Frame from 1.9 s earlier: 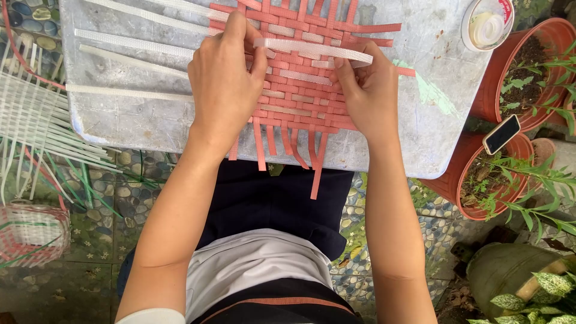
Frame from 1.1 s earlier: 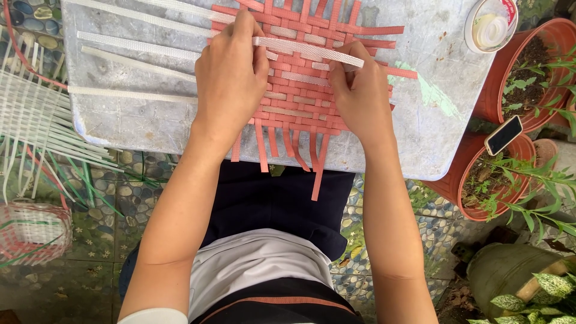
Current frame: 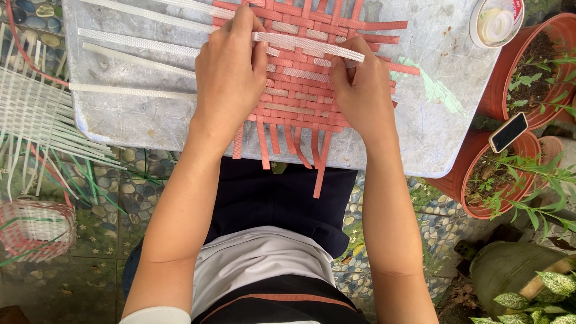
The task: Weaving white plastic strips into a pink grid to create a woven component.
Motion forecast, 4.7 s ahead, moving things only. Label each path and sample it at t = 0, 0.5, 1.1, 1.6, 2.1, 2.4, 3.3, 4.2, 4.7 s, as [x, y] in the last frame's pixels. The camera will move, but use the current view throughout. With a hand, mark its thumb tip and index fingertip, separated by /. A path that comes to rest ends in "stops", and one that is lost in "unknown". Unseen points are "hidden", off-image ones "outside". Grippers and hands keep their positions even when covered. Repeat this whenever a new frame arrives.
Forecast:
creased white plastic strip: [311, 45] [313, 51] [315, 47] [315, 46] [314, 52] [314, 52] [327, 44] [396, 37] [385, 35]
left hand: [258, 44]/[256, 35] [255, 48]/[258, 41] [265, 57]/[264, 50] [264, 58]/[266, 48] [259, 60]/[263, 55] [260, 61]/[264, 52] [266, 50]/[265, 59] [277, 77]/[274, 58] [276, 76]/[277, 60]
right hand: [338, 58]/[332, 63] [346, 65]/[339, 64] [343, 68]/[337, 74] [346, 71]/[338, 71] [331, 68]/[335, 70] [330, 67]/[337, 75] [362, 62]/[371, 92] [383, 61]/[355, 98] [376, 62]/[357, 111]

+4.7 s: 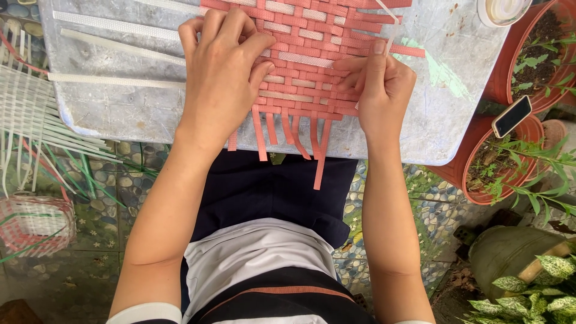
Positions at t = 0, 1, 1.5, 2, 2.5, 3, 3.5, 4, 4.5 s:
creased white plastic strip: [389, 13] [393, 14] [347, 17] [376, 17] [400, 14] [359, 0] [275, 13] [277, 15] [281, 10]
pink woven strip grid: [297, 66] [297, 65] [296, 64] [296, 65] [294, 63] [287, 58] stops
straight textured white plastic strip: [164, 33] [160, 34] [160, 33] [160, 33] [132, 28] [189, 40] [207, 47] [111, 37] [120, 35]
left hand: [272, 62]/[272, 44] [273, 63]/[272, 47] [272, 65]/[272, 48] [263, 64]/[267, 39] [235, 57]/[228, 31] [181, 43]/[177, 31] [191, 35]/[198, 38] [202, 43]/[204, 20] [221, 39]/[224, 34]
right hand: [380, 44]/[358, 98] [368, 52]/[347, 94] [348, 60]/[336, 99] [362, 58]/[343, 96] [380, 49]/[353, 78] [365, 53]/[338, 31] [342, 61]/[325, 38] [343, 59]/[322, 40] [350, 55]/[326, 36]

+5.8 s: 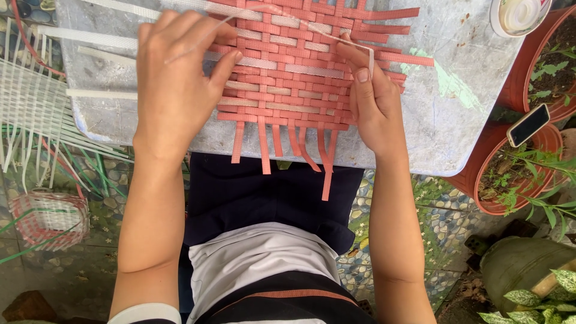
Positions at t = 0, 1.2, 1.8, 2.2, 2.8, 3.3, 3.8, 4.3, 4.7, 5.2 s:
creased white plastic strip: [295, 20] [444, 91] [418, 43] [314, 41] [428, 38] [359, 20] outside [331, 1] [288, 57] [305, 72]
straight textured white plastic strip: [133, 43] [193, 54] [195, 54] [195, 55] [203, 55] stops
left hand: [237, 53]/[232, 42] [274, 90]/[275, 67] [275, 90]/[275, 65] [276, 90]/[276, 66] [261, 86]/[284, 68] [295, 101]/[287, 69] [290, 85]/[303, 50] [274, 87]/[303, 56] [277, 90]/[305, 58] [279, 85]/[291, 73]
right hand: [361, 70]/[337, 47] [398, 71]/[374, 73] [383, 66]/[366, 78] [377, 72]/[370, 83] [349, 76]/[360, 92] [346, 74]/[359, 97] [347, 71]/[357, 91] [350, 55]/[365, 90] [356, 62]/[360, 75] [344, 58]/[356, 78]

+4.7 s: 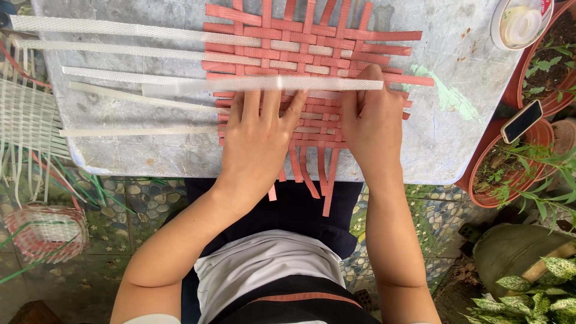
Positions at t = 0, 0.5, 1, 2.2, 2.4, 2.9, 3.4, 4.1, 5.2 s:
creased white plastic strip: [288, 83] [306, 99] [336, 162] [298, 84] [285, 88] [307, 74] [308, 96] [265, 128] [221, 65]
pink woven strip grid: [292, 92] [292, 90] [294, 93] [297, 98] [300, 99] [306, 103] [302, 99] [294, 94] [291, 94]
left hand: [278, 117]/[305, 86] [280, 113]/[292, 101] [280, 113]/[308, 89] [296, 124]/[305, 97] [296, 135]/[302, 106] [292, 136]/[313, 97] [289, 117]/[332, 86] [289, 116]/[329, 86] [292, 122]/[320, 87]
right hand: [357, 87]/[362, 101] [345, 85]/[359, 106] [356, 84]/[361, 107] [374, 96]/[370, 100] [371, 107]/[369, 100] [363, 101]/[365, 108] [368, 107]/[373, 113] [349, 100]/[340, 97] [334, 92]/[348, 94]

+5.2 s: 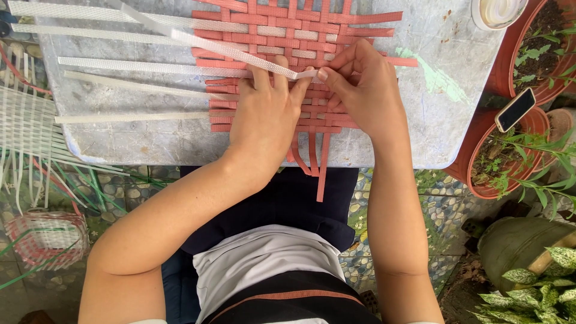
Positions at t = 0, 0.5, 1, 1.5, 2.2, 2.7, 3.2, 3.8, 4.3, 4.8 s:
creased white plastic strip: [212, 46] [221, 110] [223, 32] [258, 25] [345, 24] [357, 22] [378, 22] [359, 24] [250, 46] [215, 45]
left hand: [284, 105]/[309, 69] [275, 118]/[294, 81] [275, 117]/[294, 81] [275, 113]/[294, 79] [273, 109]/[306, 64] [273, 104]/[308, 64] [277, 109]/[308, 63] [278, 107]/[304, 63] [272, 106]/[286, 75] [277, 111]/[303, 67]
right hand: [322, 70]/[335, 71] [332, 70]/[336, 78] [326, 74]/[329, 77] [326, 73]/[325, 71] [334, 78]/[327, 77] [334, 72]/[325, 74] [336, 71]/[325, 77] [332, 74]/[325, 78] [340, 78]/[335, 74] [313, 77]/[315, 80]

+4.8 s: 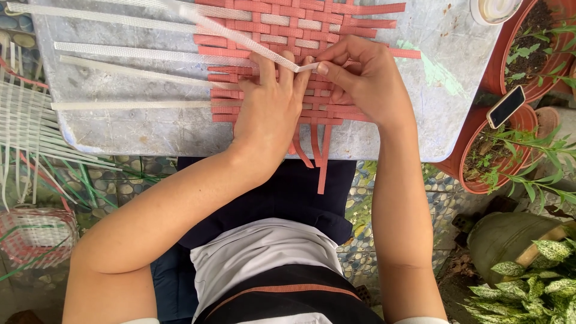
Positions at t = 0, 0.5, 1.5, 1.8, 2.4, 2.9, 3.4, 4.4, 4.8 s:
creased white plastic strip: [220, 30] [203, 36] [204, 35] [205, 37] [204, 38] [194, 30] [237, 55] [321, 38] [285, 49]
pink woven strip grid: [282, 69] [285, 67] [286, 67] [288, 65] [289, 64] [296, 61] [303, 69] stops
left hand: [280, 100]/[308, 56] [277, 101]/[285, 73] [279, 77]/[280, 63] [280, 90]/[285, 96] [285, 87]/[289, 95] [293, 107]/[302, 79] [192, 87]/[204, 64] [286, 46]/[285, 50] [246, 44]/[258, 40]
right hand: [319, 65]/[321, 68] [311, 61]/[328, 62] [331, 59]/[339, 55] [334, 56]/[339, 55] [346, 57]/[340, 50] [335, 55]/[345, 56] [369, 49]/[353, 56] [416, 69]/[365, 58] [406, 62]/[362, 59]

